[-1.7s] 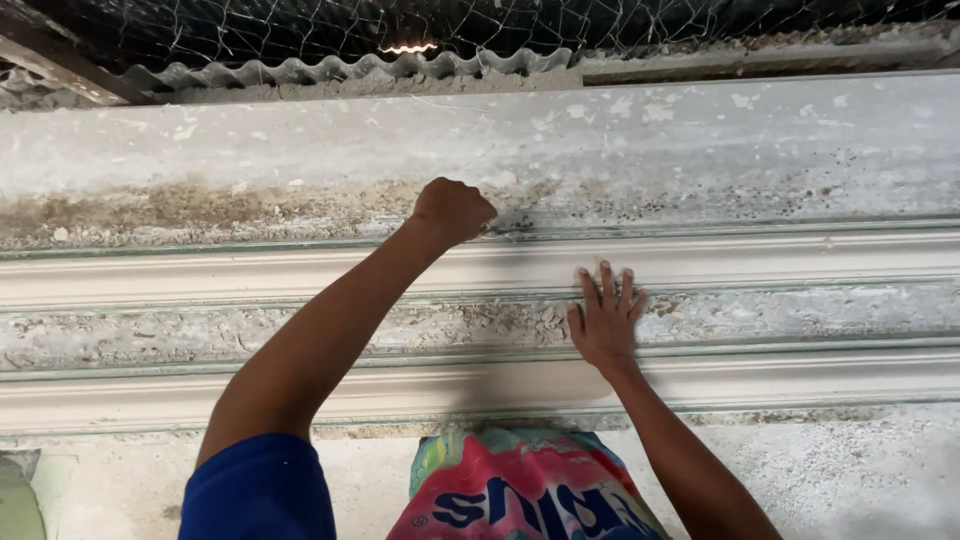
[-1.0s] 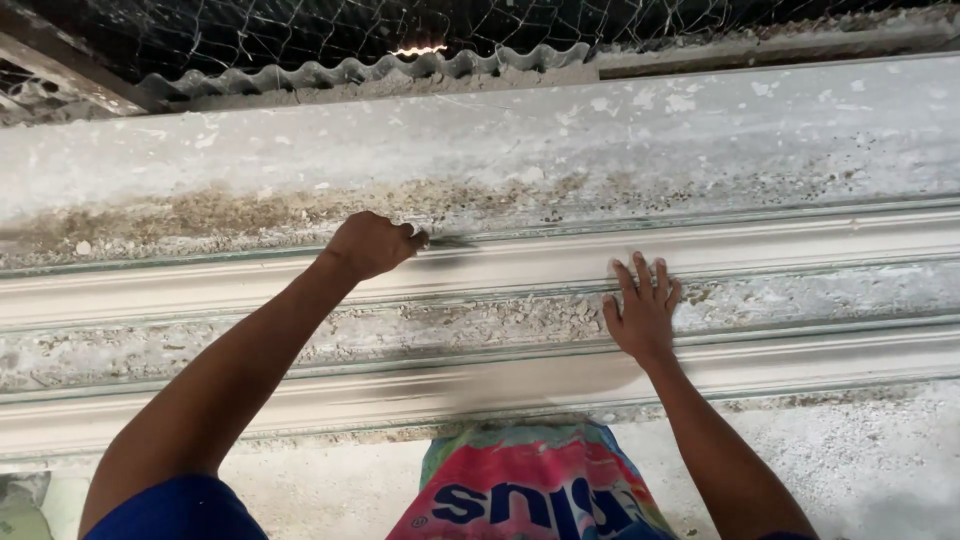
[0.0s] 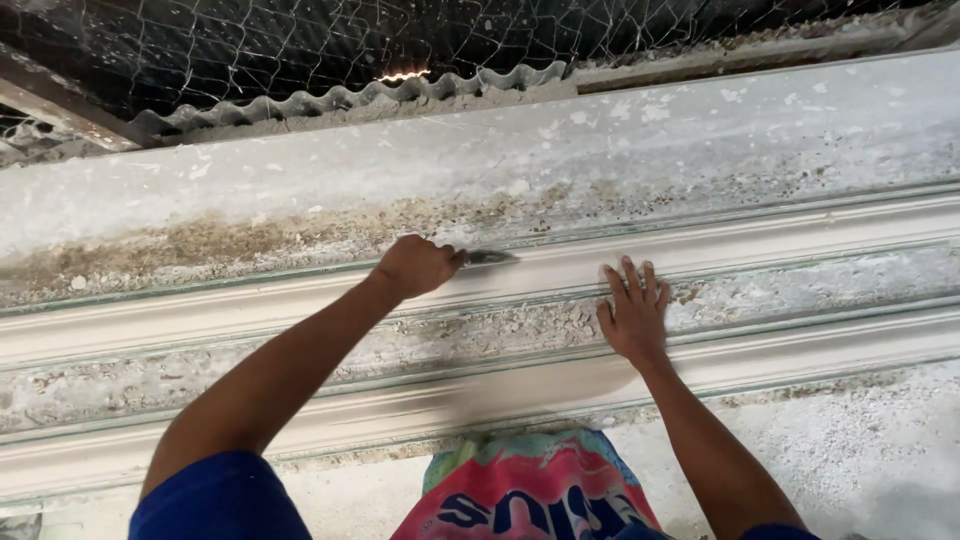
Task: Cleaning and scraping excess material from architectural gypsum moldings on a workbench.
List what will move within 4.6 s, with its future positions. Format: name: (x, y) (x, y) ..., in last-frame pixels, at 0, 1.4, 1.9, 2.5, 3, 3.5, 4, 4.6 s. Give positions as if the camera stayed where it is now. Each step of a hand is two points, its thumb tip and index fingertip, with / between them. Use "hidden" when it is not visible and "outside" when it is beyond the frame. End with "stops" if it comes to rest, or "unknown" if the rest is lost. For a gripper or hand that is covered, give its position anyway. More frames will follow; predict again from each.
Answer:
metal putty knife with dark handle: (471, 258) (411, 265) (485, 254) (490, 259) (500, 258) (548, 251) (468, 248) (444, 243)
left hand: (441, 262)/(459, 256) (378, 274)/(395, 264) (450, 258)/(470, 254) (451, 263)/(472, 256) (466, 261)/(480, 257) (516, 260)/(522, 260) (456, 259)/(449, 254) (428, 246)/(421, 245)

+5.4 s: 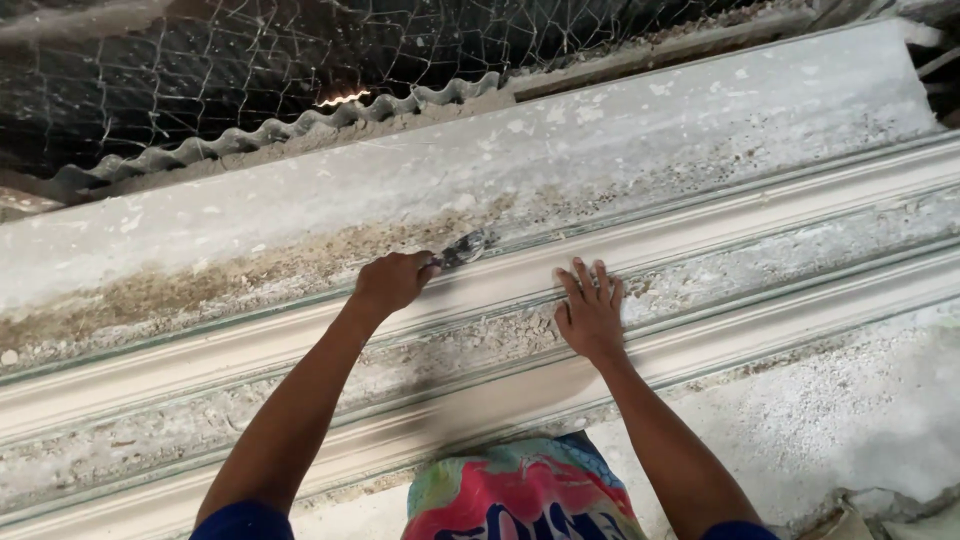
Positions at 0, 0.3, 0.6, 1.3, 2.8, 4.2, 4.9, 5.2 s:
metal putty knife with dark handle: (453, 255) (516, 236) (461, 269) (545, 249) (593, 240) (672, 220) (682, 216) (715, 207)
left hand: (429, 270)/(429, 261) (501, 243)/(496, 240) (433, 285)/(444, 269) (523, 261)/(531, 249) (567, 248)/(573, 241) (643, 228)/(639, 239) (654, 225)/(652, 236) (692, 219)/(687, 229)
right hand: (562, 303)/(557, 269) (565, 304)/(560, 270) (593, 304)/(588, 270) (706, 263)/(707, 233) stops

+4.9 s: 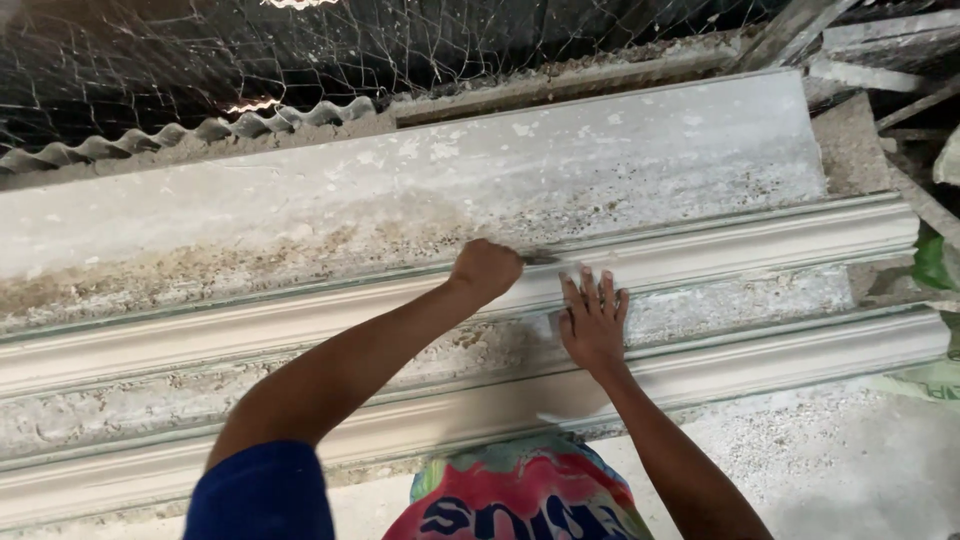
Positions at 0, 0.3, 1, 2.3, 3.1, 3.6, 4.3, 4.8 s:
metal putty knife with dark handle: (531, 258) (577, 252) (413, 249) (423, 267) (443, 208) (429, 124) (433, 118) (443, 169)
left hand: (498, 265)/(500, 275) (550, 261)/(549, 271) (411, 283)/(404, 269) (405, 278)/(404, 265) (439, 226)/(435, 208) (431, 132)/(438, 128) (433, 148)/(428, 133) (440, 186)/(437, 172)
right hand: (565, 313)/(564, 277) (565, 312)/(567, 275) (574, 297)/(577, 267) (626, 259)/(627, 257) (620, 290)/(635, 264) (617, 290)/(633, 264) (623, 290)/(642, 259) (612, 292)/(632, 262)

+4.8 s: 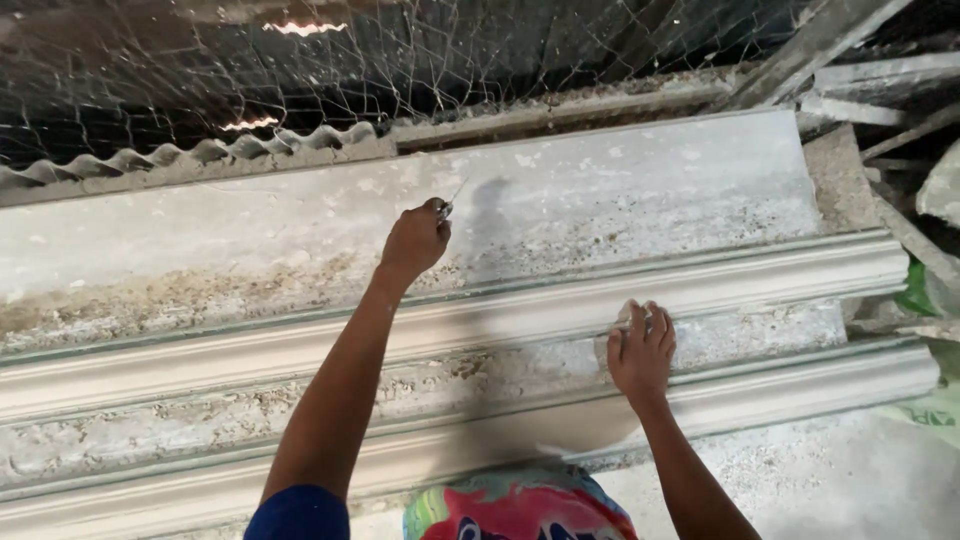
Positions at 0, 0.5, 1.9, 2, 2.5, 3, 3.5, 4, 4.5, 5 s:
metal putty knife with dark handle: (447, 208) (456, 294) (524, 285) (510, 287) (455, 247) (434, 162) (431, 162) (480, 221) (542, 302) (579, 297)
left hand: (443, 225)/(440, 211) (433, 311)/(441, 291) (501, 301)/(502, 286) (489, 304)/(489, 290) (438, 273)/(437, 256) (407, 169)/(404, 176) (411, 175)/(407, 183) (462, 244)/(462, 231) (531, 315)/(523, 299) (562, 306)/(558, 294)
right hand: (612, 333)/(632, 304) (613, 339)/(625, 307) (611, 339)/(623, 308) (613, 338)/(625, 307) (614, 337)/(626, 306) (616, 337)/(629, 309) (615, 342)/(628, 311) (621, 343)/(634, 312) (671, 359)/(670, 326) (723, 361)/(733, 326)

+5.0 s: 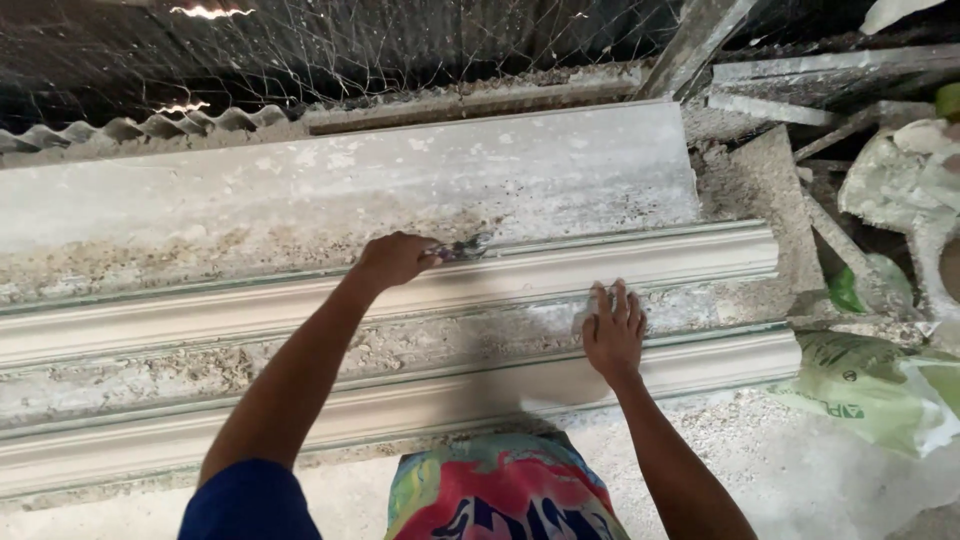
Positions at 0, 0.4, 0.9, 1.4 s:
metal putty knife with dark handle: (453, 251) (466, 251) (452, 263) (472, 258)
left hand: (432, 258)/(436, 248) (449, 263)/(453, 255) (421, 272)/(431, 262) (442, 264)/(452, 259)

